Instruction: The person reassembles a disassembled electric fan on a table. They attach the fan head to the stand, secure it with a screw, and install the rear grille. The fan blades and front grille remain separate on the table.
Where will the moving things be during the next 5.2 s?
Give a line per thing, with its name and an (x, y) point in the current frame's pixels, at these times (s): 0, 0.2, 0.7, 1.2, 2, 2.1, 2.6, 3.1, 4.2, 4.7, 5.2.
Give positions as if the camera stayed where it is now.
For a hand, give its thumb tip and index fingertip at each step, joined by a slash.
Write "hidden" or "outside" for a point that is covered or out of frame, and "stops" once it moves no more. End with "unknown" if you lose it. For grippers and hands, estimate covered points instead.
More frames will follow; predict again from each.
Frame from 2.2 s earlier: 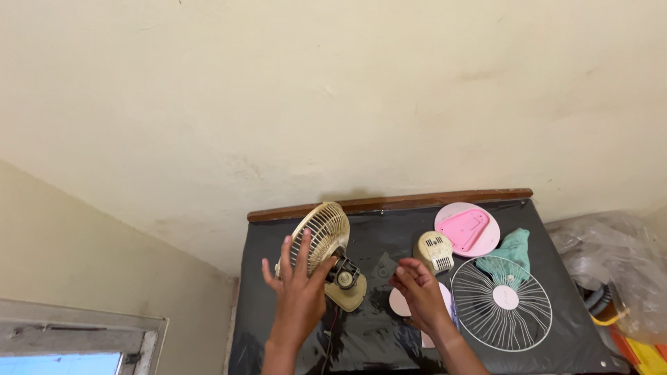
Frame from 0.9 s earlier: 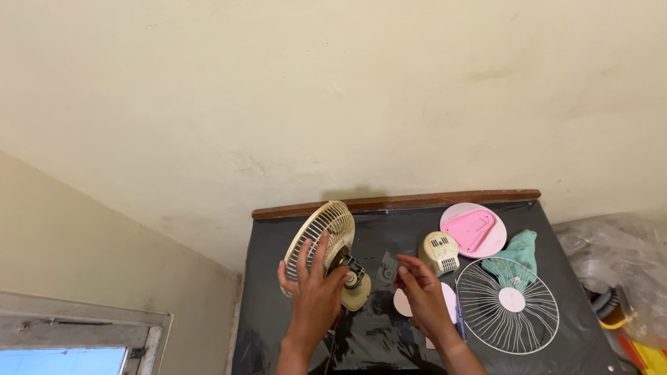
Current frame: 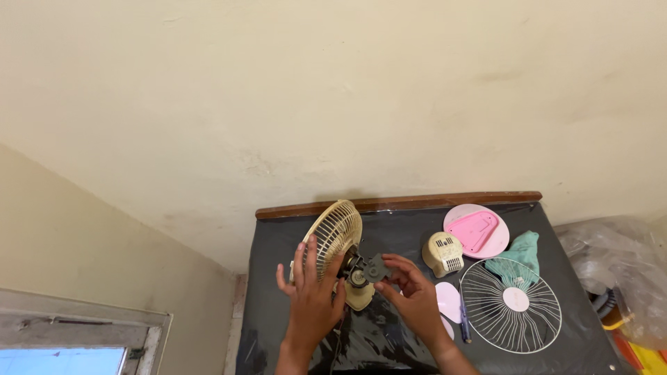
grey gearbox cover: (374, 269) (364, 270) (357, 269) stops
left hand: (342, 280)/(340, 251) (341, 281)/(339, 252) (342, 282)/(343, 270) (342, 284)/(342, 277) (344, 282)/(345, 278) (343, 282)/(346, 279) (343, 284)/(346, 280) (346, 286)/(345, 280) (361, 288)/(341, 269) stops
right hand: (379, 285)/(385, 260) (371, 287)/(376, 263) (366, 283)/(366, 262) (367, 281)/(365, 261) (370, 282)/(375, 255) (371, 284)/(374, 258) (373, 285)/(376, 268) (372, 283)/(375, 268) (375, 281)/(372, 265) (373, 280)/(371, 269) (376, 277)/(371, 271)

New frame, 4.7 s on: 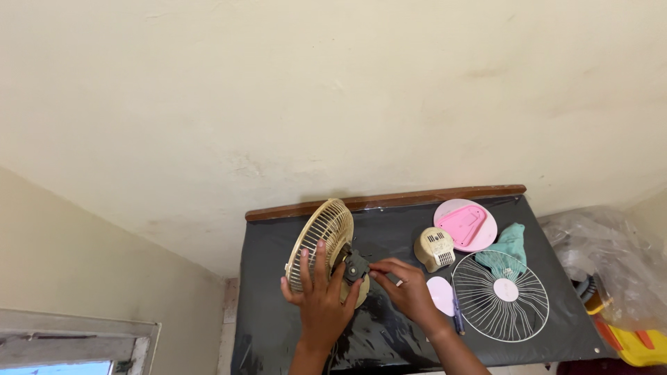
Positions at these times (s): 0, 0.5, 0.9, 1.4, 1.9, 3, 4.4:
right hand: (372, 275)/(369, 265) (374, 273)/(369, 267) (373, 271)/(370, 267) (373, 275)/(370, 268) (373, 276)/(373, 268) (387, 268)/(385, 252) (383, 256)/(381, 251)

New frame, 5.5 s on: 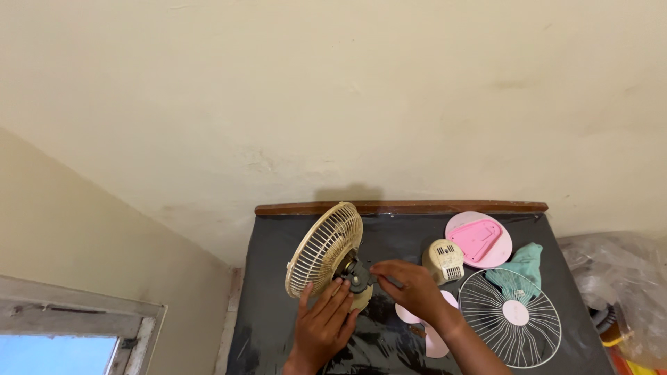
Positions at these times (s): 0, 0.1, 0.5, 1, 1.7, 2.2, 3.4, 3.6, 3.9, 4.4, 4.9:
blue screwdriver: hidden hidden hidden hidden (460, 332) (477, 317) (400, 268) (392, 268) (389, 269) (368, 268) (368, 269)
left hand: (356, 309)/(351, 294) (355, 310)/(351, 294) (354, 312)/(349, 302) (380, 344)/(382, 323) (397, 372)/(402, 349) (384, 346)/(392, 327) (353, 314)/(353, 296) (354, 314)/(355, 296) (355, 313)/(355, 297) (352, 308)/(352, 298) (353, 300)/(349, 296)
right hand: (376, 279)/(372, 269) (376, 281)/(372, 271) (371, 284)/(369, 273) (423, 289)/(425, 282) (452, 342)/(465, 341) (474, 327)/(485, 323) (410, 269)/(410, 246) (401, 268)/(400, 246) (396, 269)/(397, 244) (367, 261)/(371, 241) (368, 269)/(372, 251)

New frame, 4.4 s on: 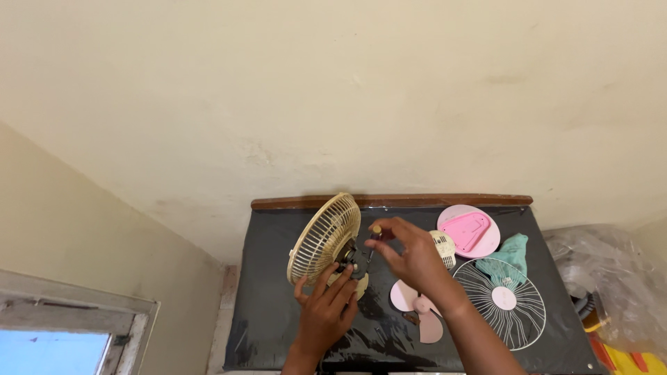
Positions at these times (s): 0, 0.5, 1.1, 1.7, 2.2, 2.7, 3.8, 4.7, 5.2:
left hand: (354, 295)/(353, 284) (355, 287)/(351, 282) (355, 286)/(351, 282) (356, 284)/(352, 280) (358, 284)/(353, 265) stops
right hand: (369, 246)/(372, 227) (370, 253)/(373, 236) (359, 251)/(366, 228) (362, 244)/(360, 223) (371, 245)/(362, 229) (386, 243)/(370, 223) (377, 241)/(371, 223) (379, 246)/(379, 233) (377, 248)/(378, 237)

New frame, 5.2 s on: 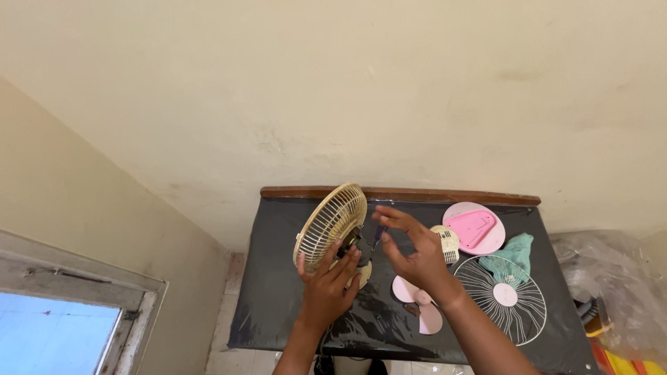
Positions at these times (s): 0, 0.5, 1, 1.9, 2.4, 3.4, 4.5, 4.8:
blue screwdriver: (378, 233) (374, 234) (372, 236) (373, 241) (378, 236) (380, 237) (389, 256) (424, 246)
right hand: (382, 234)/(385, 222) (377, 234)/(376, 216) (377, 233)/(375, 217) (379, 235)/(376, 220) (383, 229)/(385, 210) (379, 241)/(380, 218) (419, 288)/(403, 260) (436, 290)/(435, 259)

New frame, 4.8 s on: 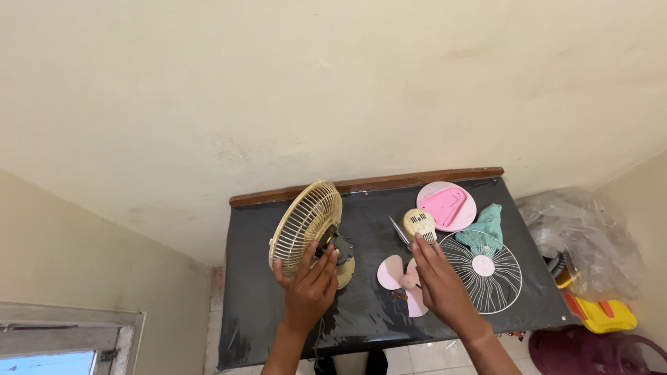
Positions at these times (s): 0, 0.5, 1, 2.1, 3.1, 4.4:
blue screwdriver: (401, 233) (430, 274) hidden (436, 286) stops
right hand: (419, 274)/(413, 244) (436, 305)/(436, 278) (441, 302)/(443, 276) (403, 303)/(403, 281) (378, 318)/(369, 306) (362, 266)/(380, 230)

